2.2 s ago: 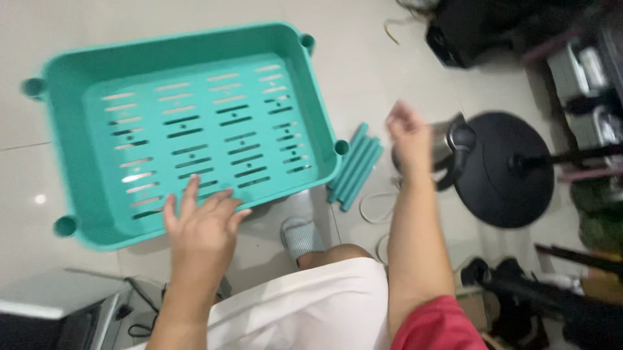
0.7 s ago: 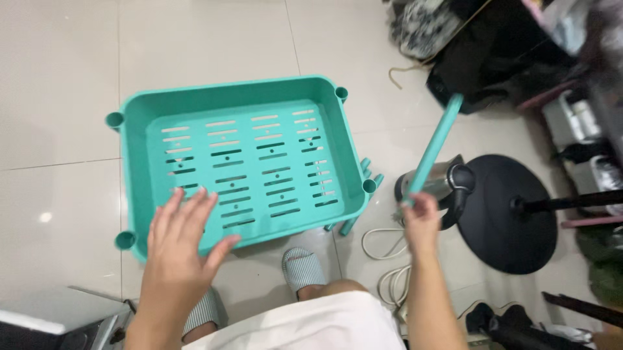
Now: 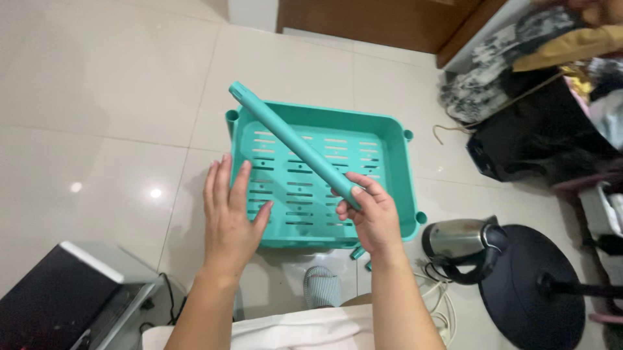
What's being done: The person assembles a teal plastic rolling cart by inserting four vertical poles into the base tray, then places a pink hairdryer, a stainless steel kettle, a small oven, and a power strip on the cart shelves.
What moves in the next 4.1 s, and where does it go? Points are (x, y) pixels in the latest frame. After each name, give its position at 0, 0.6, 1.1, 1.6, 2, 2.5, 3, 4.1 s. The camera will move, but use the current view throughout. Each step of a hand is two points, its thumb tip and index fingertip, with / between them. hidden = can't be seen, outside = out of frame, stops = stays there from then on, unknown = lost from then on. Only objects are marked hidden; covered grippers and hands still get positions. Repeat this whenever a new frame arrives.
teal plastic rolling cart: (316, 180) (316, 180) (312, 169) (306, 185) (305, 194) (307, 192) (306, 191) (314, 206)
teal plastic pole: (296, 145) (264, 192) (93, 137) (102, 129) (133, 90) (187, 63) (185, 60) (207, 83)
left hand: (270, 204)/(246, 164) (216, 193)/(213, 167) (175, 169)/(151, 157) (182, 141)/(161, 125) (208, 121)/(192, 110) (220, 114)/(206, 105) (218, 121)/(207, 113) (225, 76)/(211, 82)
right hand: (357, 190)/(348, 176) (343, 200)/(327, 190) (272, 240)/(269, 225) (267, 262)/(261, 251) (269, 268)/(259, 259) (269, 267)/(258, 256) (270, 266)/(259, 257) (275, 275)/(268, 273)

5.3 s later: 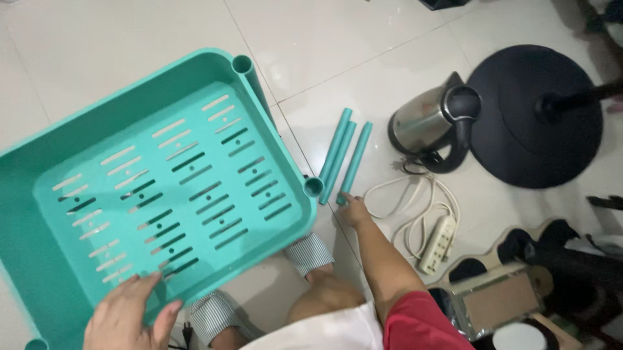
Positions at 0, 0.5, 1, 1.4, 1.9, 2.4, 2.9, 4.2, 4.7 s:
teal plastic rolling cart: (161, 199) (157, 195) (154, 198) (176, 210) (147, 224) (147, 224) (147, 224) (143, 231) (139, 229)
teal plastic pole: (355, 162) (367, 164) (406, 112) (245, 24) (152, 192) (267, 115) (346, 33) (267, 5) outside
left hand: (177, 302)/(153, 275) (186, 291)/(162, 267) (191, 290)/(159, 254) (188, 306)/(161, 257) (116, 245)/(34, 221) (185, 244)/(137, 203) (200, 245)/(174, 209) (244, 284)/(236, 273) (246, 279)/(238, 270)
right hand: (341, 208)/(342, 191) (355, 207)/(355, 200) (430, 148)/(441, 143) (378, 98)/(386, 82) (299, 103)/(296, 72) (243, 124)/(239, 116) (309, 62)/(330, 39) (270, 60)/(279, 37) (271, 47)/(280, 36)

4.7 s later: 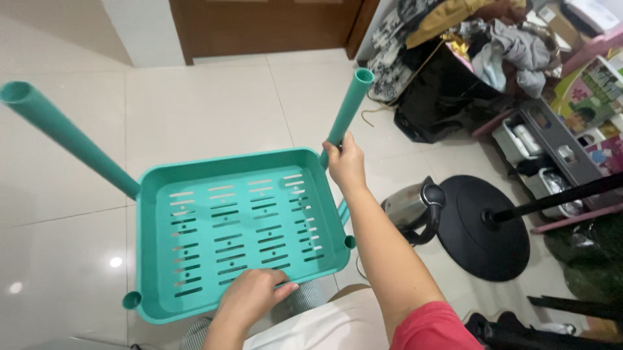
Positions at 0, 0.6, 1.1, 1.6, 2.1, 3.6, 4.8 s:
teal plastic rolling cart: (241, 233) (239, 244) (242, 232) (237, 224) (257, 210) (249, 223) (243, 217)
teal plastic pole: (345, 117) (347, 132) (347, 114) (356, 116) stops
teal plastic pole: (346, 215) (346, 215) (346, 215) (346, 215) (362, 222) (492, 159) (420, 166)
left hand: (295, 287)/(285, 285) (296, 290)/(286, 287) (303, 283)/(293, 280) (297, 270)/(284, 262) (291, 272)/(288, 260) (284, 278)/(261, 254) (267, 272)/(261, 265)
right hand: (327, 144)/(333, 139) (331, 108)/(332, 120) (338, 98)/(334, 116) (368, 204)/(378, 195) (345, 261)/(343, 249) (396, 191)/(409, 169) (351, 191)/(361, 176)

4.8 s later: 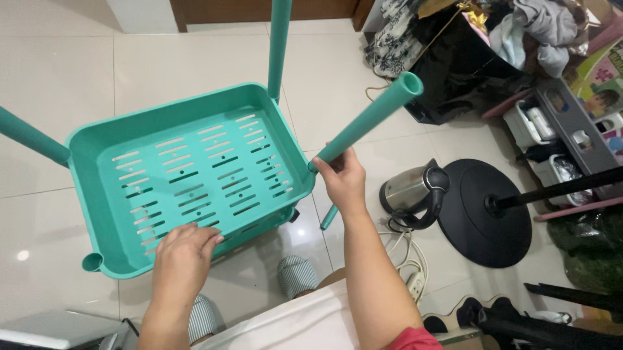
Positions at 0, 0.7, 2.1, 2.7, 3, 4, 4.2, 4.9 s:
teal plastic rolling cart: (191, 178) (194, 180) (198, 172) (188, 168) (195, 163) (169, 179) (169, 179) (161, 168)
teal plastic pole: (364, 123) (338, 131) (341, 129) (326, 124) stops
teal plastic pole: (330, 216) (330, 216) (330, 216) (342, 206) (344, 208) (317, 231) (138, 260) outside
left hand: (220, 238)/(215, 230) (225, 240)/(218, 234) (220, 233)/(215, 228) (205, 237)/(200, 231) (208, 235)/(205, 231) (234, 275)/(199, 235) (200, 280)/(162, 233) outside
right hand: (316, 160)/(328, 146) (343, 104)/(343, 101) (329, 123)/(337, 116) (330, 241)/(332, 219) (323, 242)/(328, 229) (352, 260)/(352, 257) (254, 260)/(245, 258) (201, 229)/(198, 217)

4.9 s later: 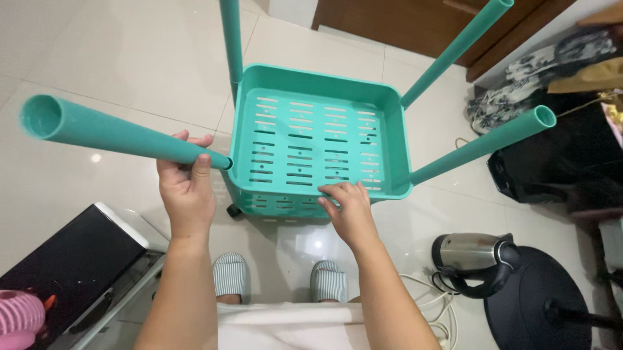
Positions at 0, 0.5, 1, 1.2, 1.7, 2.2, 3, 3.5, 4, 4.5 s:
teal plastic rolling cart: (316, 138) (317, 140) (321, 146) (323, 146) (324, 141) (329, 148) (343, 181) stops
teal plastic pole: (131, 139) (204, 126) (200, 117) (205, 116) (200, 115) (206, 118) (208, 143) stops
left hand: (207, 154)/(185, 137) (233, 154)/(217, 139) (237, 151)/(219, 140) (230, 135)/(203, 110) (223, 105)/(215, 119) (227, 108)/(221, 121) (167, 195)/(123, 143) (218, 212)/(257, 158) (263, 212)/(276, 166) (336, 230)/(313, 183)
right hand: (321, 200)/(322, 189) (320, 199)/(318, 194) (319, 202)/(319, 197) (319, 201)/(319, 196) (319, 199)/(318, 195) (320, 208)/(317, 204) (436, 201)/(407, 168) (485, 230)/(450, 183) (482, 232)/(442, 186) (362, 232)/(389, 198)

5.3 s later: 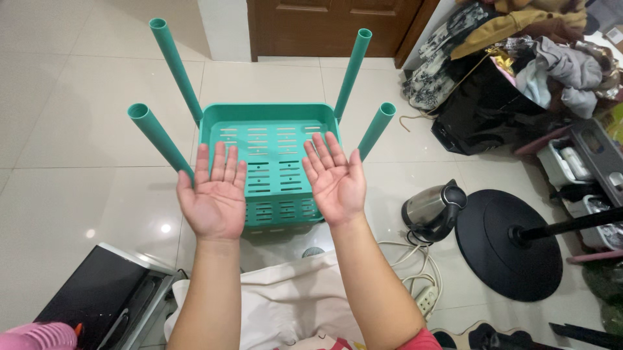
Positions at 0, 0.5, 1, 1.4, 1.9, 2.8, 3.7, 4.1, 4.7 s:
pink duck-shaped hairdryer: (41, 338) (41, 338) (41, 338) (41, 338) (41, 338) outside (185, 268) (267, 245) (295, 226)
left hand: (180, 172)/(205, 145) (176, 187)/(199, 159) (255, 193)/(239, 174) (234, 221)/(224, 203) outside outside (130, 285)/(129, 279) (224, 240)/(224, 231) (244, 199)/(241, 188)
right hand: (356, 151)/(327, 135) (357, 163)/(329, 146) (285, 196)/(289, 178) (286, 197)/(281, 193) (249, 222)/(239, 212) outside (177, 284)/(171, 239) (271, 268)/(269, 227) (284, 232)/(287, 213)

